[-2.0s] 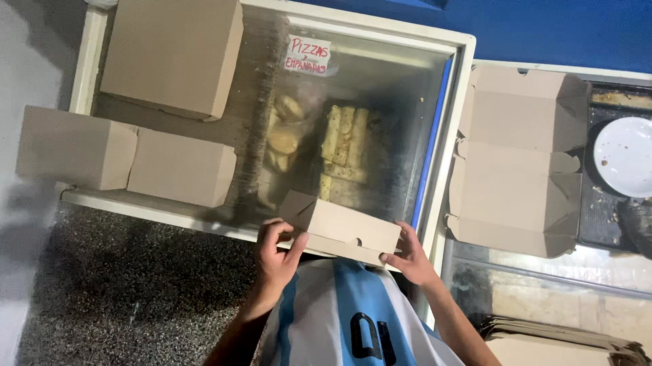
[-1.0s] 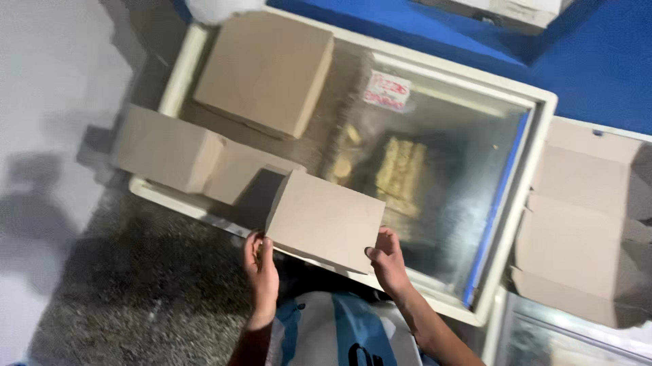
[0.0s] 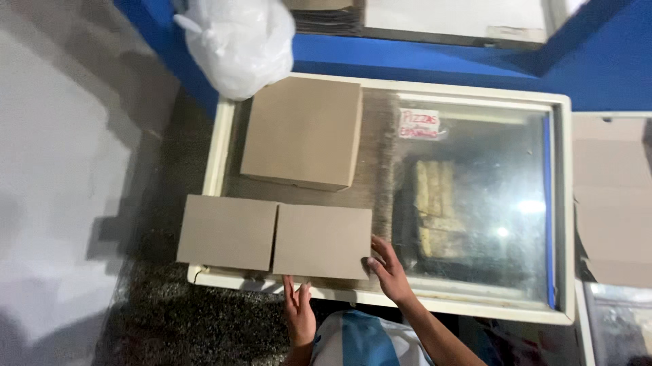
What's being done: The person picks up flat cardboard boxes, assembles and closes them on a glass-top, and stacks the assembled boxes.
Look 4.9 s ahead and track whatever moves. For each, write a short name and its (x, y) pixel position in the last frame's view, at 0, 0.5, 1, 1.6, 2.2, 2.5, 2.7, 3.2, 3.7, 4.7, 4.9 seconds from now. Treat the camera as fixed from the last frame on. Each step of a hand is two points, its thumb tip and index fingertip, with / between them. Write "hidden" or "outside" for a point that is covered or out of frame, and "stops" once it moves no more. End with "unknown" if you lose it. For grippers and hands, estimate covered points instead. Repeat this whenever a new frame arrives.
square cardboard pizza box tray: outside outside outside outside outside outside outside (520, 232) (527, 221) (528, 230) (520, 234)
left hand: (302, 286)/(283, 274) (371, 303)/(374, 311) (571, 365)/(560, 360) outside outside (591, 315)/(586, 306) (489, 266)/(483, 256) (419, 253)/(397, 229) (504, 284)/(500, 276) (513, 273)/(510, 285) (507, 274)/(504, 285)
right hand: (372, 259)/(373, 239) (439, 309)/(438, 316) outside outside outside outside outside (538, 295)/(529, 271) (541, 286)/(535, 275) (525, 281)/(520, 276) (530, 278)/(525, 274)

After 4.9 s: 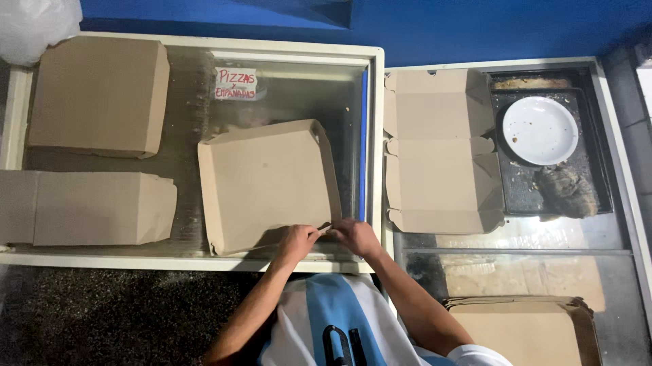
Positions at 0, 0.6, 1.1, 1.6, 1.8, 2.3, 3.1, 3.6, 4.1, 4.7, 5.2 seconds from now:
square cardboard pizza box tray: (269, 187) (276, 173) (281, 167) (278, 166) (277, 165) (279, 161) (283, 163) (285, 175) (284, 170) (281, 166) (280, 172)
left hand: (318, 230)/(311, 241) (246, 256)/(249, 244) (262, 247)/(265, 236) (262, 233)/(258, 236) (263, 232)/(258, 238) (276, 228)/(272, 235) (245, 216)/(249, 209) (285, 230)/(283, 228) (265, 242)/(260, 241) (264, 232)/(261, 231) (275, 235)/(270, 237)
right hand: (333, 232)/(334, 230) (346, 204)/(347, 196) (268, 247)/(269, 244) (273, 247)/(278, 247) (275, 247)/(277, 247) (280, 241)/(284, 243) (309, 240)/(308, 235) (310, 232)/(305, 221) (312, 228)/(308, 211) (291, 245)/(296, 245) (294, 250)/(297, 251)

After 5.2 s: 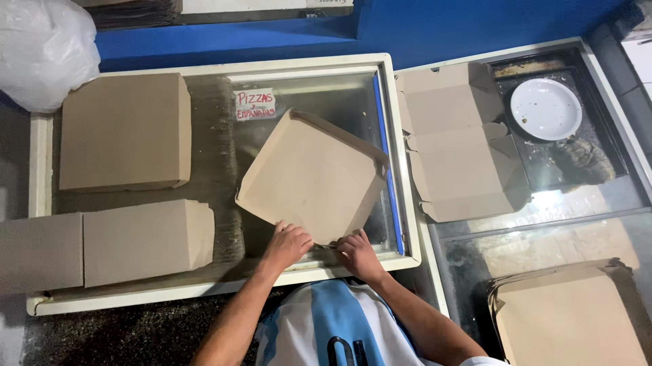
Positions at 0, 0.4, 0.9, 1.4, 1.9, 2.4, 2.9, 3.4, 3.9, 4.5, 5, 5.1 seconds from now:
square cardboard pizza box tray: (312, 177) (311, 176) (310, 178) (299, 183) (307, 181) (308, 169) (308, 166) (309, 166) (308, 168) (305, 171) (310, 180) (309, 181)
left hand: (314, 240)/(308, 243) (319, 242)/(314, 243) (319, 243)/(315, 242) (335, 235)/(333, 235) (292, 254)/(288, 251) (312, 241)/(307, 242) (312, 229)/(310, 236) (317, 229)/(314, 234) (312, 236)/(310, 228) (283, 218)/(269, 203) (270, 221)/(263, 214) (270, 223)/(268, 216)
right hand: (335, 252)/(338, 252) (332, 250)/(335, 248) (339, 248)/(343, 248) (341, 239)/(336, 230) (358, 214)/(350, 207) (325, 243)/(328, 240) (322, 241)/(327, 239) (320, 237)/(327, 238) (331, 237)/(330, 231) (363, 226)/(360, 206) (368, 207)/(374, 193) (370, 208)/(375, 193)

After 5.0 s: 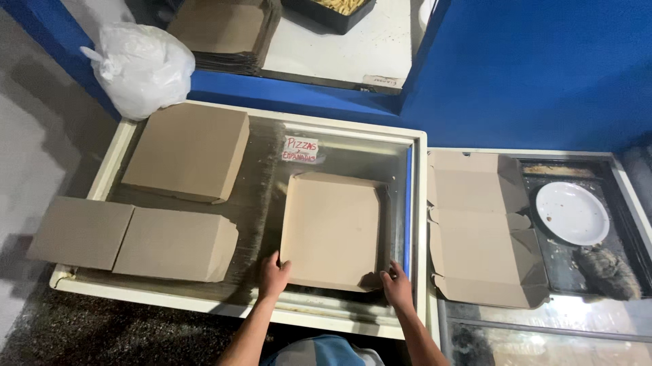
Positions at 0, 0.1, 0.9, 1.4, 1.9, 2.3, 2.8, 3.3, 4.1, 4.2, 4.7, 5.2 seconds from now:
square cardboard pizza box tray: (334, 232) (333, 232) (343, 223) (352, 200) stops
square cardboard pizza box lid with holes: outside outside outside outside outside outside outside outside (332, 257) (333, 256) (401, 287) (474, 283)
left hand: (288, 261)/(282, 252) (288, 262)/(286, 255) (300, 264)/(289, 245) (380, 338)/(387, 332) outside outside outside (418, 337)/(413, 331) (267, 277)/(262, 270) (268, 279)/(264, 271) (308, 287)/(312, 281) (322, 275)/(303, 259)
right hand: (383, 271)/(391, 258) (384, 273)/(392, 259) (398, 291)/(404, 279) outside outside outside outside outside (390, 321)/(400, 297) (390, 324)/(402, 299) (441, 349)/(456, 341) (501, 349)/(514, 342)

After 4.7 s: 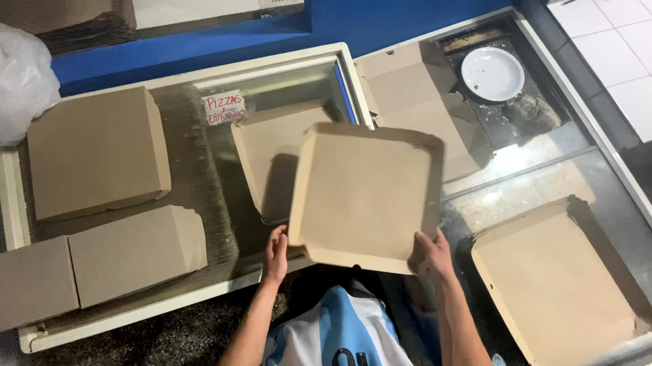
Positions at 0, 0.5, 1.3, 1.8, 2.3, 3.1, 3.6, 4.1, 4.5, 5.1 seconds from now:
small closed cardboard box: (126, 257) (126, 257) (126, 257) (126, 257) (126, 257) (126, 257) (126, 257) (126, 257) (126, 257) (153, 255)
square cardboard pizza box tray: (275, 158) (275, 158) (289, 164) (220, 163) (102, 153) (100, 154) (111, 145) (102, 140) stops
square cardboard pizza box lid with holes: (367, 198) (425, 169) (432, 154) stops
left hand: (285, 233)/(286, 228) (292, 217)/(268, 212) (255, 227)/(247, 228) (164, 232)/(162, 232) (39, 216)/(42, 213) (55, 203)/(55, 202) (80, 199)/(84, 204) (55, 199)/(44, 191) outside (3, 299)/outside
right hand: (415, 231)/(425, 220) (460, 210)/(468, 201) (435, 172)/(442, 159) (301, 179)/(300, 172) (175, 174)/(184, 160) (146, 174)/(160, 160) (144, 166)/(168, 153) (163, 157)/(186, 150) (193, 196)/(201, 189) (186, 225)/(191, 216)

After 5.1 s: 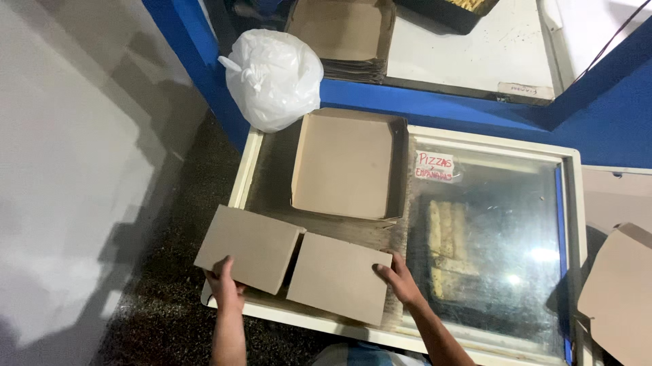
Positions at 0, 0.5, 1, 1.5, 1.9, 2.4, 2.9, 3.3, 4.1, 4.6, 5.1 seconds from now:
small closed cardboard box: (340, 278) (345, 282) (360, 299) (349, 292) (317, 265) (300, 262) (307, 256) (307, 256) (307, 256) (307, 256) hidden
square cardboard pizza box tray: (349, 165) (349, 165) (349, 165) (349, 165) (349, 165) (349, 165) (353, 170) (356, 173) (348, 168) (321, 168) (321, 168)
square cardboard pizza box lid with holes: (619, 295) (619, 295) (619, 295) (619, 295) (619, 295) (619, 295) (619, 295) (619, 295) (619, 295) (619, 295) (607, 301)
left hand: (229, 260)/(212, 265) (230, 246)/(204, 249) (241, 226)/(233, 212) (243, 231)/(241, 213) (235, 228)/(220, 221) (224, 216)/(206, 208) (303, 174)/(282, 170) (324, 165)/(304, 171) (354, 151)/(330, 145) (541, 284)/(524, 272) (563, 301)/(541, 293)
right hand: (379, 265)/(379, 256) (386, 284)/(392, 278) (396, 315)/(399, 312) (376, 317)/(376, 303) (335, 301)/(336, 277) (324, 285)/(338, 260) (397, 208)/(412, 206) (404, 215)/(411, 212) (453, 264)/(449, 261) outside outside

